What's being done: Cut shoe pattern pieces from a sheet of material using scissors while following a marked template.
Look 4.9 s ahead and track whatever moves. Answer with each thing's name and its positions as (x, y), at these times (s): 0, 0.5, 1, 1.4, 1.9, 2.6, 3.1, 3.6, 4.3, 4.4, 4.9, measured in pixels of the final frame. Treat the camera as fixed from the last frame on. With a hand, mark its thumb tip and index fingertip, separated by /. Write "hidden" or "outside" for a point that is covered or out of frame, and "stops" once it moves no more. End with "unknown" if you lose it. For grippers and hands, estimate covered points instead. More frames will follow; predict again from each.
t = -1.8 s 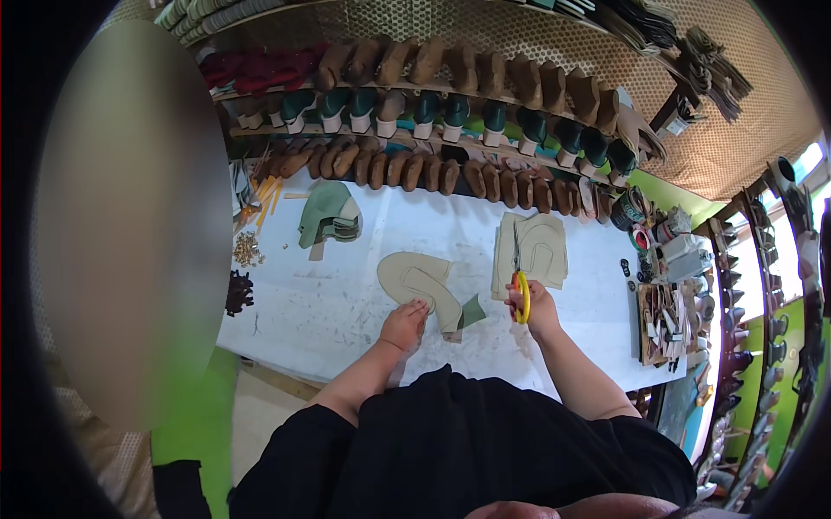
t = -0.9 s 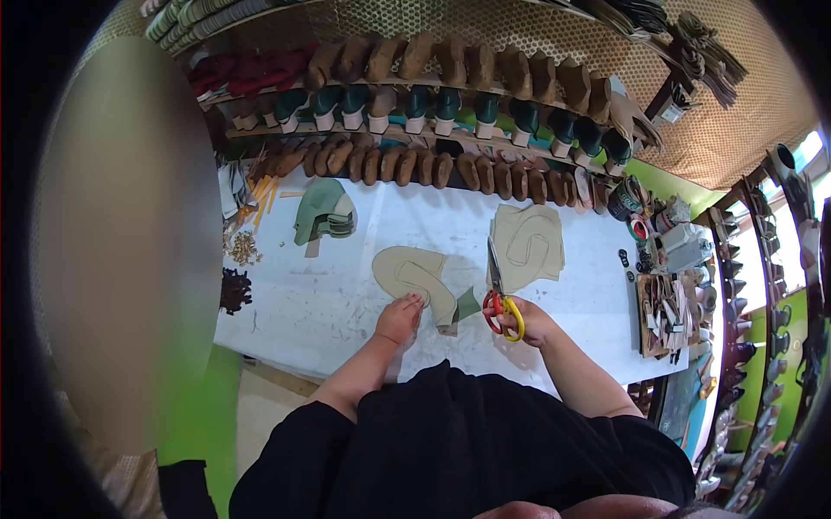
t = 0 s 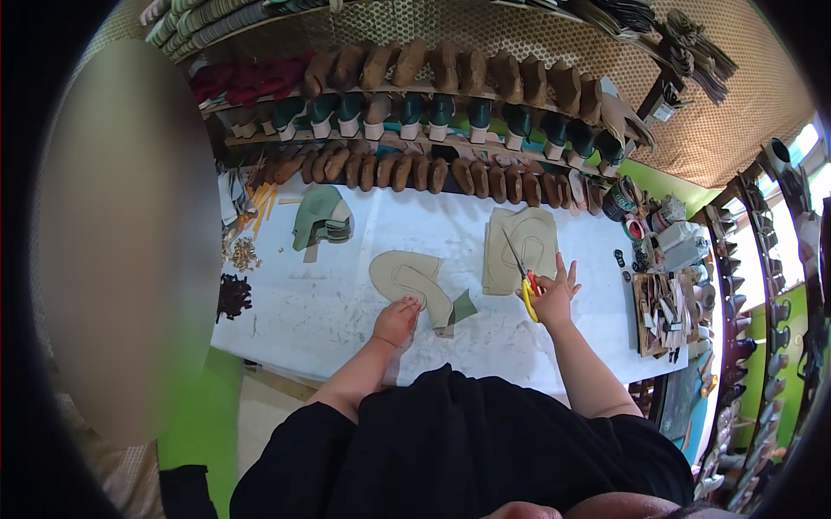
scissors with yellow and red handles: (525, 280) (494, 298) (463, 310) (457, 309) (457, 307) (459, 312) (460, 310) (457, 313) stops
right hand: (517, 295)/(532, 284) (485, 304)/(498, 314) (459, 304)/(479, 329) (451, 299)/(469, 324) (456, 302)/(473, 321) (469, 303)/(469, 326) (471, 297)/(467, 323) (472, 299)/(463, 333) (464, 300)/(458, 332) stops

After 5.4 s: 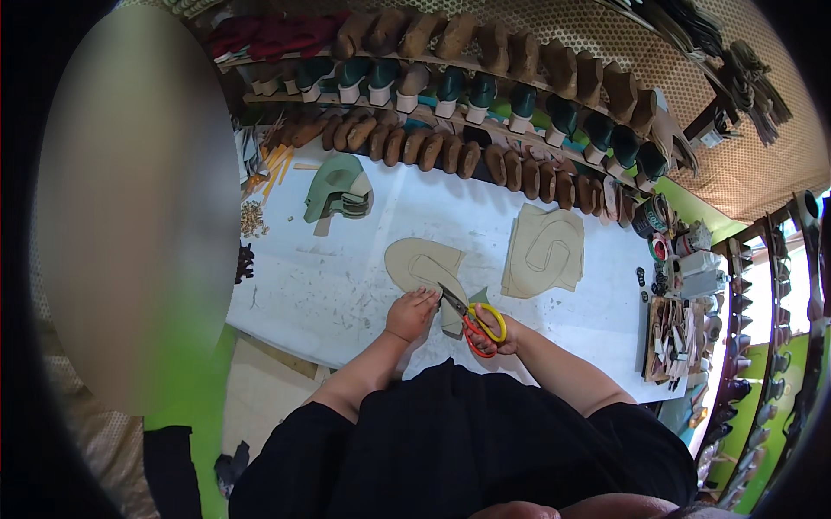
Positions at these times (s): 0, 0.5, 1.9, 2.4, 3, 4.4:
right hand: (477, 300)/(472, 333) (478, 303)/(482, 332) (471, 296)/(475, 327) (472, 298)/(482, 326) stops

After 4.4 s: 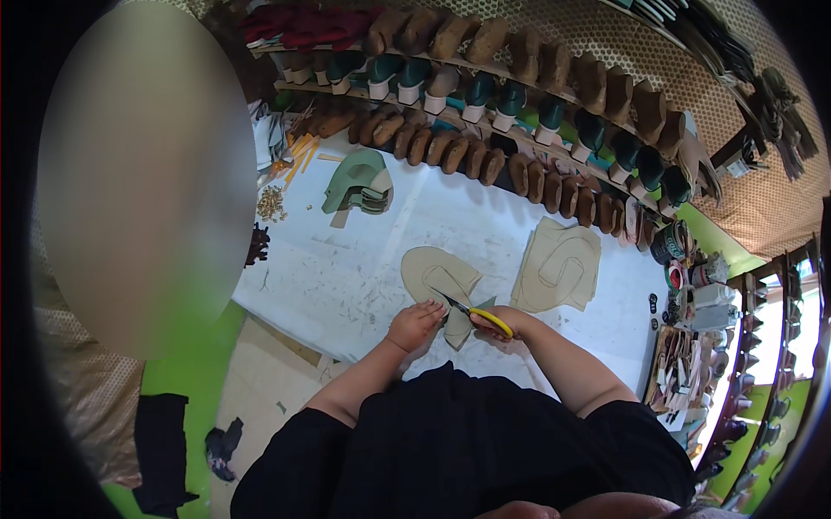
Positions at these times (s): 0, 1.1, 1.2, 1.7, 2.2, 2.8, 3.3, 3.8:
right hand: (469, 313)/(489, 330) (460, 313)/(481, 330) (460, 313)/(481, 329) (459, 316)/(479, 332) stops

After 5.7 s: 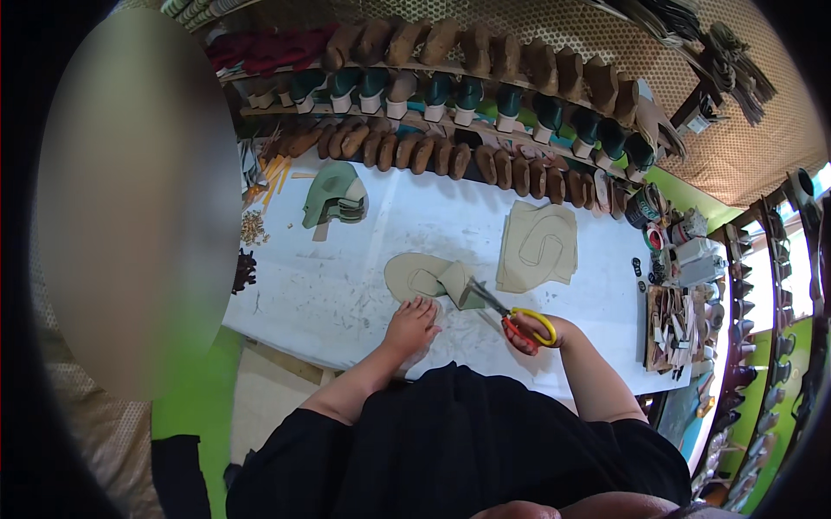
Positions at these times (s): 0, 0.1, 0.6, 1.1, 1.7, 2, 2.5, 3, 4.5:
scissors with yellow and red handles: (508, 314) (495, 321) (470, 319) (450, 304) (445, 302) (447, 301) (448, 305) stops
left hand: (439, 332)/(434, 303) (436, 327)/(432, 310) (421, 312)/(421, 307) (422, 319)/(422, 312) (408, 306)/(388, 271) stops
right hand: (515, 311)/(510, 336) (502, 317)/(498, 343) (473, 316)/(479, 342) (445, 304)/(464, 328) (446, 300)/(463, 320) (448, 302)/(464, 318) (447, 308)/(468, 321) (447, 309)/(471, 322) (440, 309)/(461, 327)

